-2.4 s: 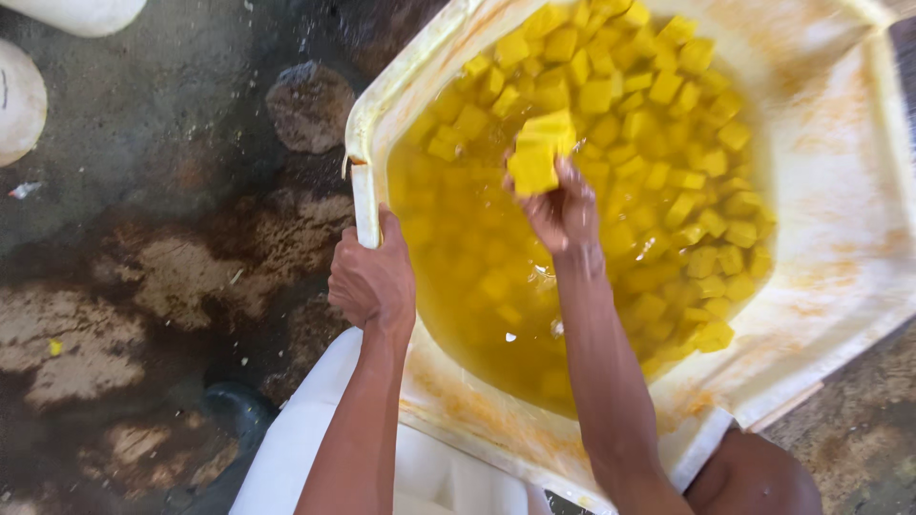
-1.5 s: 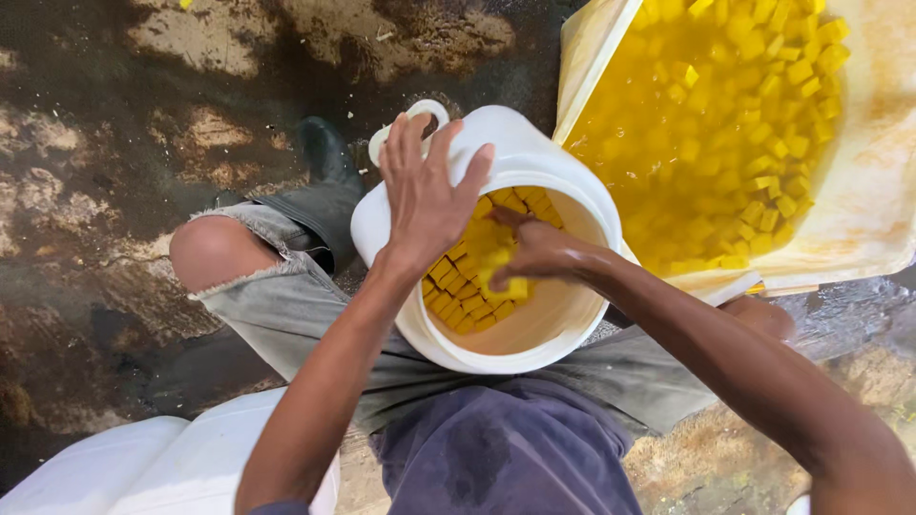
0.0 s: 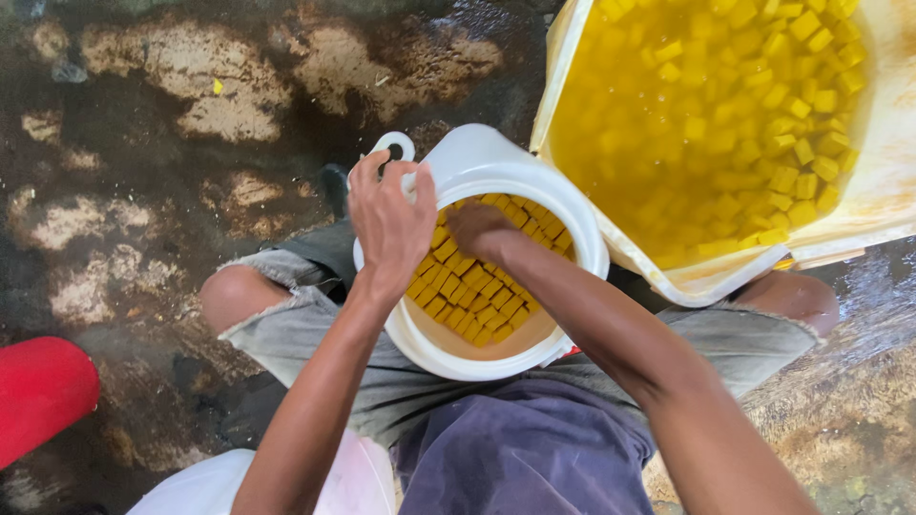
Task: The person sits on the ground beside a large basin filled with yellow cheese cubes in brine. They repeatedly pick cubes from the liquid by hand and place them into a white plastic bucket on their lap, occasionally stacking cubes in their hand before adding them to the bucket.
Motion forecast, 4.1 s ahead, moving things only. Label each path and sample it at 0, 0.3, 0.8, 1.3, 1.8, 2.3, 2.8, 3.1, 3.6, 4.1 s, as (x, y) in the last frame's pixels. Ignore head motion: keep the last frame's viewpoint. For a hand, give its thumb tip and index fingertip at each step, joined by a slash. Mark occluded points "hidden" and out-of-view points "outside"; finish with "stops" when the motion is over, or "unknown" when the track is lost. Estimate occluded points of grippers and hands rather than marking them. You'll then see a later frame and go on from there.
white plastic bucket: (481, 255) (469, 276) (446, 287) (425, 297) (452, 280) (452, 283) (453, 284) (458, 280) (481, 254) (471, 255)
handful of yellow cubes: hidden hidden hidden hidden hidden (603, 169) (582, 141) (601, 139) (647, 63) (578, 131)
left hand: (425, 172)/(410, 167) (412, 190)/(399, 174) (344, 234)/(339, 228) (309, 260)/(296, 245) (350, 238)/(348, 238) (352, 240)/(350, 241) (352, 245)/(353, 246) (362, 236)/(361, 237) (455, 175)/(440, 150) (539, 74)/(568, 85)
right hand: (466, 245)/(453, 224) (549, 236)/(536, 219) (628, 141)/(640, 126) (609, 155)/(614, 148) (574, 172)/(590, 164) (583, 167)/(615, 162) (557, 150)/(604, 133) (576, 133)/(617, 128) (628, 89)/(660, 34) (590, 148)/(600, 73)

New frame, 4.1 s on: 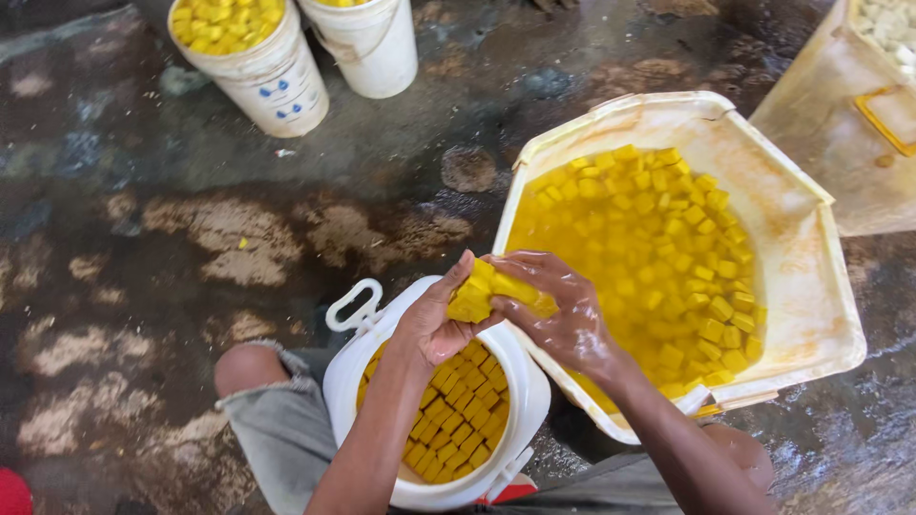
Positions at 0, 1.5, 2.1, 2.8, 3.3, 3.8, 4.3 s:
handful of yellow cubes: (494, 292) (401, 350) (422, 356) hidden hidden hidden hidden
left hand: (466, 255)/(493, 261) (363, 308)/(431, 315) (400, 287)/(389, 281) (396, 298)/(379, 295) (395, 302)/(377, 301) (397, 304)/(379, 301) (392, 309)/(377, 306)
right hand: (498, 303)/(498, 258) (389, 399)/(369, 332) (407, 373)/(417, 335) (388, 321)/(378, 315) (380, 321)/(375, 310) (377, 339)/(377, 322) (502, 369)/(491, 351)

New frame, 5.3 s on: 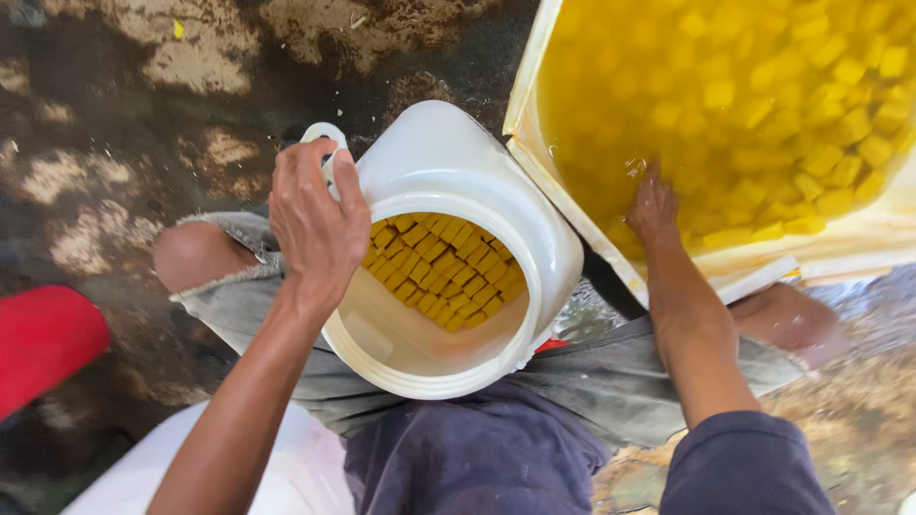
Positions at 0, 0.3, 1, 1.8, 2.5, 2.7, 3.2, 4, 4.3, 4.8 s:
white plastic bucket: (448, 252) (436, 240) (454, 229) (457, 232) (433, 269) (451, 245) stops
single yellow cube: hidden (645, 201) (412, 214) hidden hidden hidden hidden hidden hidden hidden
handful of yellow cubes: hidden hidden hidden hidden hidden hidden hidden hidden (732, 73) (709, 41)
left hand: (343, 157)/(331, 147) (348, 136)/(332, 132) (359, 113)/(357, 119) (360, 124)/(351, 128) (364, 133)/(343, 107) (532, 47)/(488, 7) outside/(513, 1) (551, 0)/(510, 11) (555, 1)/(518, 17) (556, 4)/(520, 21)
right hand: (626, 200)/(654, 148) (642, 194)/(653, 187) (392, 191)/(399, 167) (387, 87)/(358, 76) (465, 296)/(462, 266) (720, 135)/(720, 110) (740, 115)/(760, 121) (691, 128)/(699, 113) (728, 56)/(763, 41) (690, 32)/outside

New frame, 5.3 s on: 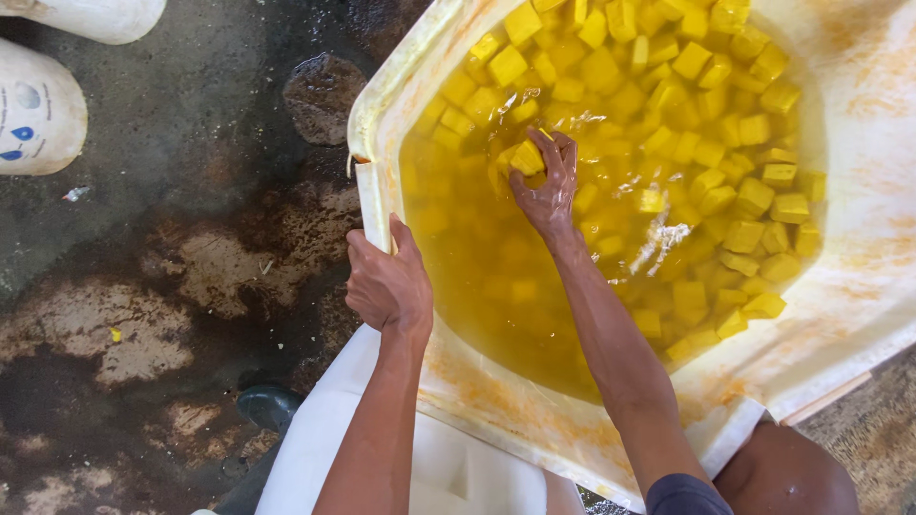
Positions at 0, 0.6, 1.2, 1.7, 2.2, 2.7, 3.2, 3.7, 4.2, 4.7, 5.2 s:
white plastic bucket: (412, 465) (412, 465) (412, 465) (412, 465) (412, 465) (412, 465) (412, 465) (413, 425) (448, 405) (457, 401) (461, 396)
handful of yellow cubes: (522, 159) (506, 178) (498, 182) (504, 259) outside outside outside outside hidden hidden hidden
left hand: (397, 219)/(374, 247) (397, 218)/(373, 244) (398, 216)/(374, 243) (415, 196)/(372, 209) (269, 512)/(344, 472) outside outside outside/(174, 511) (265, 506)/(244, 463) (265, 512)/(246, 468) (266, 514)/(248, 471)
right hand: (519, 168)/(534, 127) (493, 178)/(525, 150) (469, 190)/(524, 165) (474, 275)/(530, 204) outside outside outside outside/(405, 496) (481, 428)/(479, 386) (393, 383)/(387, 386) (412, 375)/(419, 357)

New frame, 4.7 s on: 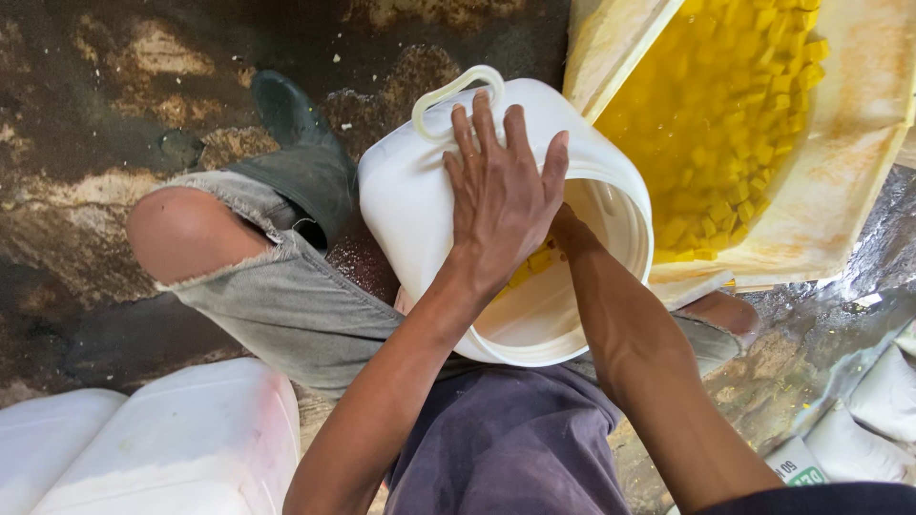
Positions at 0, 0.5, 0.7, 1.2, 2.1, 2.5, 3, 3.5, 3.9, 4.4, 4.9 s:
white plastic bucket: (505, 220) (504, 221) (504, 221) (503, 222) (504, 224) (512, 239) (678, 120) stops
left hand: (564, 142)/(513, 112) (563, 145)/(511, 117) (560, 146)/(512, 120) (551, 146)/(507, 119) (551, 151)/(507, 125) (503, 159)/(478, 134) (512, 119)/(521, 72) outside outside/(585, 3) outside/(572, 4) outside/(571, 10)
right hand: (540, 156)/(496, 165) (547, 163)/(517, 164) (517, 187)/(521, 183) (501, 198)/(506, 185) (498, 219)/(513, 205) (684, 232)/(682, 211) (670, 175)/(667, 169) (737, 100)/(730, 112) (728, 109)/(753, 101) (745, 102)/(769, 95) (723, 49)/(764, 45)

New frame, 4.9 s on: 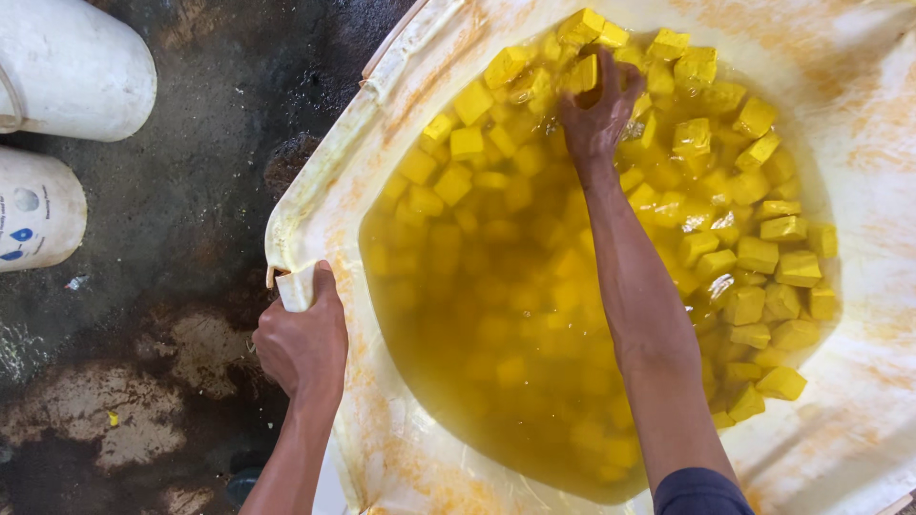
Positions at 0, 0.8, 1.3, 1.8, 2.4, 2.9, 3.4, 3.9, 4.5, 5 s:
white plastic bucket: (329, 494) (329, 494) (329, 494) (329, 494) (329, 494) (329, 494) outside outside outside outside
stack of yellow cubes: (580, 74) (571, 91) (598, 75) (555, 136) (546, 134) (454, 362) outside (407, 472) hidden hidden
left hand: (325, 270)/(308, 312) (332, 267)/(318, 298) (335, 265)/(323, 295) (336, 263)/(326, 289) (335, 256)/(329, 283) (351, 256)/(321, 258) outside outside outside outside
right hand: (570, 91)/(607, 49) (535, 75)/(612, 70) (607, 75)/(625, 61) (536, 165)/(568, 110) (525, 157)/(572, 103) (498, 373)/(443, 293) outside (430, 496)/(385, 441) (442, 508)/(387, 455) (439, 447)/(426, 387)

